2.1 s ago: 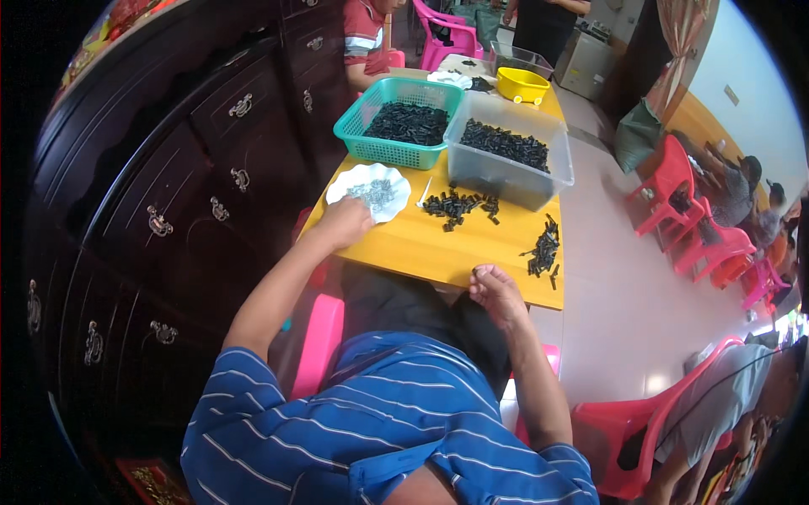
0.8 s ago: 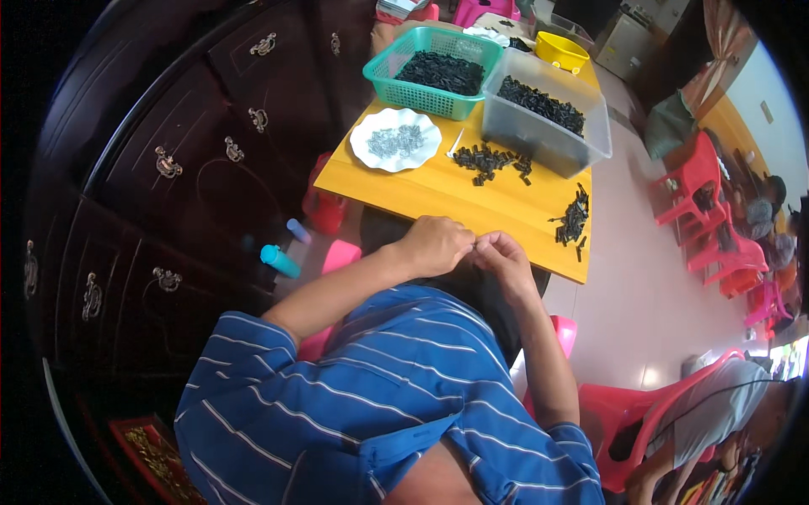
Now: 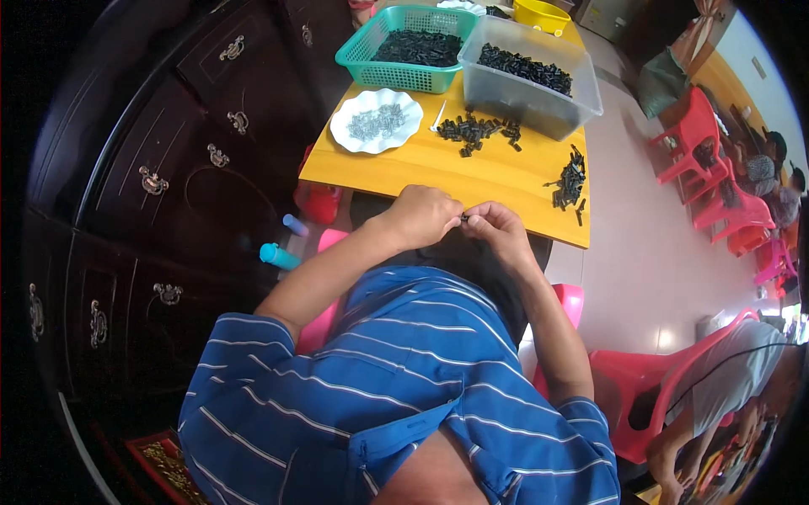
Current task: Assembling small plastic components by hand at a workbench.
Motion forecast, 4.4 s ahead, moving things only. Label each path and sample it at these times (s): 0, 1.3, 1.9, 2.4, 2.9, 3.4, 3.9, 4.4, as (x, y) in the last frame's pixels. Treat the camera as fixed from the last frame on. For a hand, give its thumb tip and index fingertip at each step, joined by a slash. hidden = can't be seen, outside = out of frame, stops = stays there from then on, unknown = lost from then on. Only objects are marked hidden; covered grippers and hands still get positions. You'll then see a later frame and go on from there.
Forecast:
small black plastic housing: (465, 218) (483, 200) (478, 205) stops
left hand: (457, 222)/(449, 217) (456, 146)/(454, 141) (456, 190)/(457, 190) (465, 206)/(465, 201) (465, 206)/(466, 202) (470, 213)/(474, 184) (470, 217)/(472, 197) (475, 216)/(479, 201)
right hand: (472, 217)/(468, 217) (492, 200)/(486, 200) (485, 204)/(480, 205) (479, 209)/(476, 209) (474, 212)/(473, 211) (478, 210)/(471, 210) stops

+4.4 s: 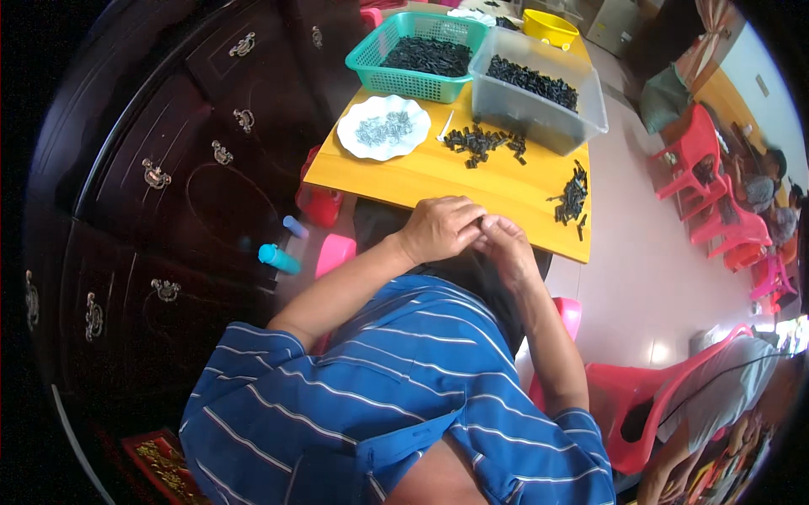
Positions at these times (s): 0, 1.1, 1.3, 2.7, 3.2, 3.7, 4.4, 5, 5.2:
left hand: (478, 227)/(483, 213) (461, 224)/(460, 221) stops
right hand: (486, 219)/(478, 223) outside/(177, 497) unknown

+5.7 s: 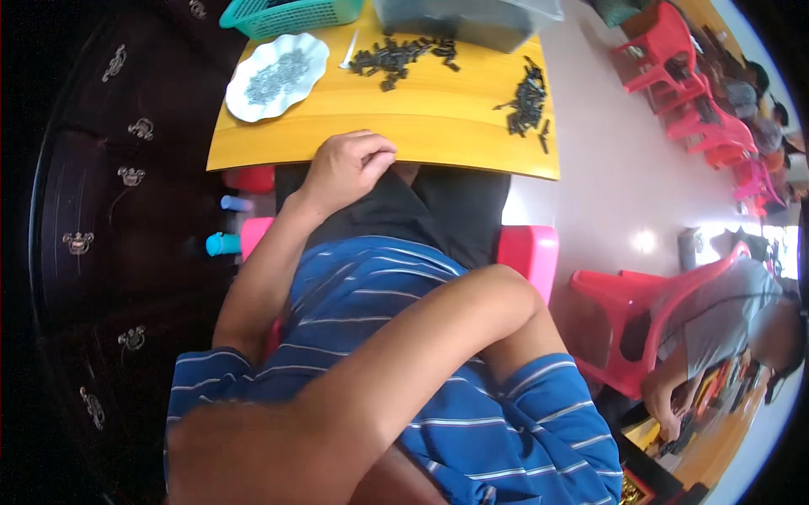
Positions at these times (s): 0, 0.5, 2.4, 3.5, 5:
left hand: (388, 155)/(390, 150) (463, 169)/(461, 170) (381, 88)/(377, 80) (296, 101)/(296, 92) (287, 105)/(285, 103)
right hand: outside (268, 238)/(250, 230) (413, 124)/(422, 123) (423, 103)/(421, 104) (421, 108)/(414, 106)

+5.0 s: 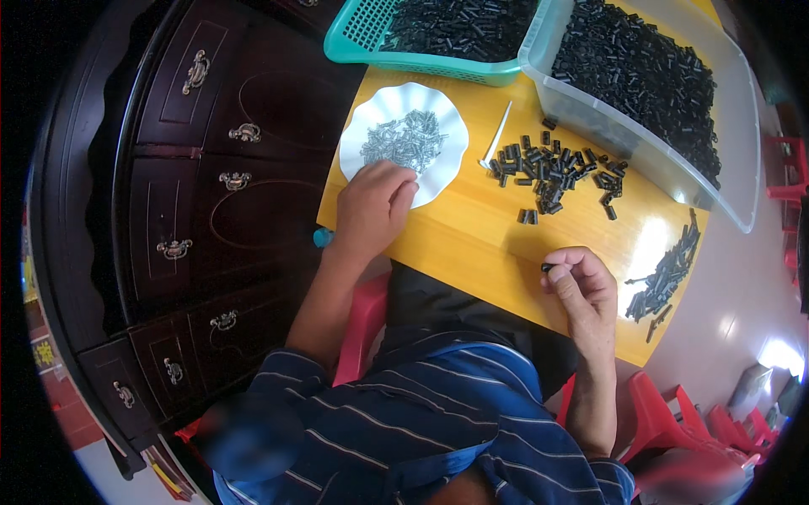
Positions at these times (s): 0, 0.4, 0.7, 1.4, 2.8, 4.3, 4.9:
left hand: (411, 185)/(410, 178) (405, 180)/(405, 170) (405, 176)/(405, 167) (410, 171)/(404, 169) (518, 278)/(522, 270) (543, 265)/(547, 257) (546, 282)/(542, 271)
right hand: (554, 270)/(549, 261) (554, 270)/(549, 260) (554, 269)/(549, 260) (550, 270)/(545, 261) (529, 278)/(524, 281) (575, 255)/(559, 255) (572, 257)/(559, 255)

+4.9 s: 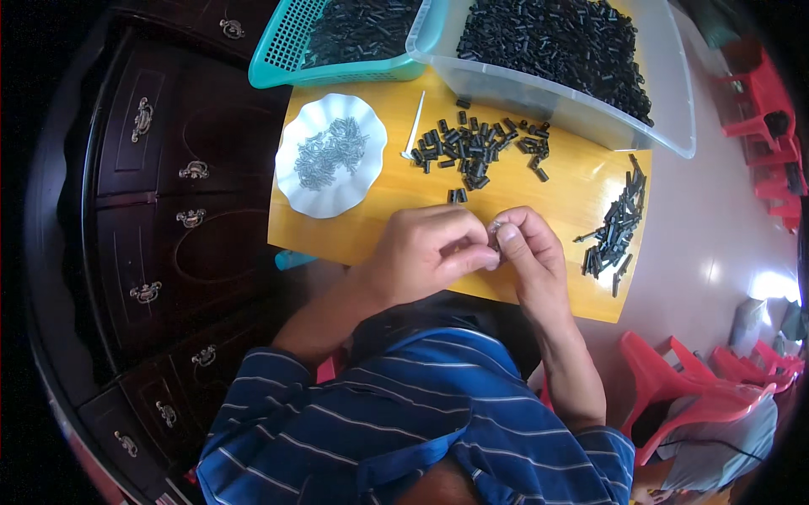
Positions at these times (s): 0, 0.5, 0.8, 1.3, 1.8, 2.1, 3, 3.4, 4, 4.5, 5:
small black plastic housing: (496, 242) (502, 240) (500, 242) (501, 241) (502, 235) (500, 235) (505, 241) (503, 239) (496, 238) (496, 231) (490, 221)
small bunch of metal springs: (496, 227) (503, 222) (501, 222) (503, 222) (509, 216) (506, 220) (519, 221) (513, 224) (504, 230) (517, 231) (526, 231)
left hand: (486, 254)/(478, 244) (429, 182)/(421, 170) (432, 174)/(425, 163) (426, 177)/(432, 162) (485, 242)/(485, 231) (491, 245)/(490, 235) (495, 257)/(503, 227) (488, 258)/(499, 223) (493, 245)/(499, 210) (495, 249)/(501, 211) (491, 241)/(500, 204)
right hand: (506, 225)/(493, 226) (512, 220)/(498, 223) (512, 221)/(498, 224) (513, 220)/(499, 227) (517, 216)/(505, 215) (514, 218)/(501, 218) (528, 222)/(517, 217) (520, 224)/(509, 223) (513, 227)/(495, 226) (524, 229)/(503, 236) (539, 229)/(517, 235)

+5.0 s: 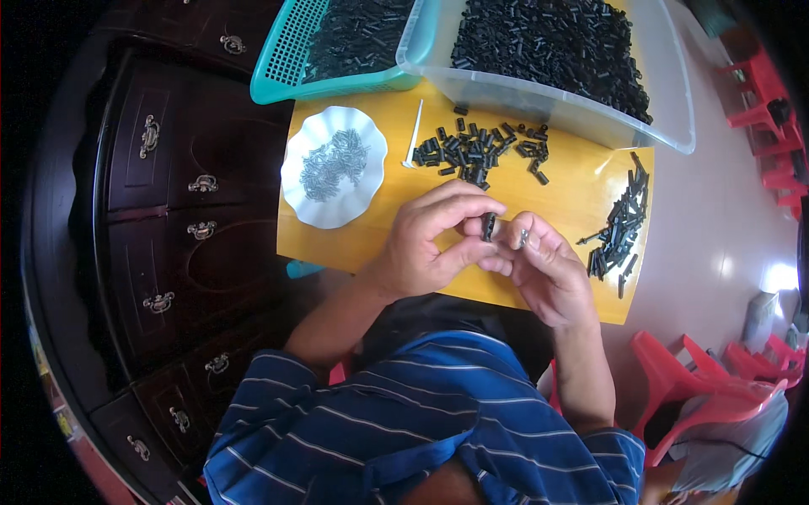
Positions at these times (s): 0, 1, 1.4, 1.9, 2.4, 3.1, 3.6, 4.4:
small black plastic housing: (488, 227) (444, 171) hidden hidden hidden hidden hidden hidden
small bunch of metal springs: (525, 236) (517, 234) (497, 236) hidden hidden hidden hidden hidden
left hand: (490, 247)/(498, 210) (443, 191)/(449, 160) (325, 67)/(318, 31) (478, 256)/(489, 236) (475, 242)/(477, 238) (457, 222)/(456, 220) (430, 198)/(429, 192) (440, 204)/(441, 199)
right hand: (536, 233)/(515, 240) (527, 229)/(510, 232) (506, 231)/(494, 237) (491, 248)/(482, 258) (490, 245)/(484, 249) (513, 190)/(516, 187) (514, 194)/(515, 185) (507, 217)/(516, 216)

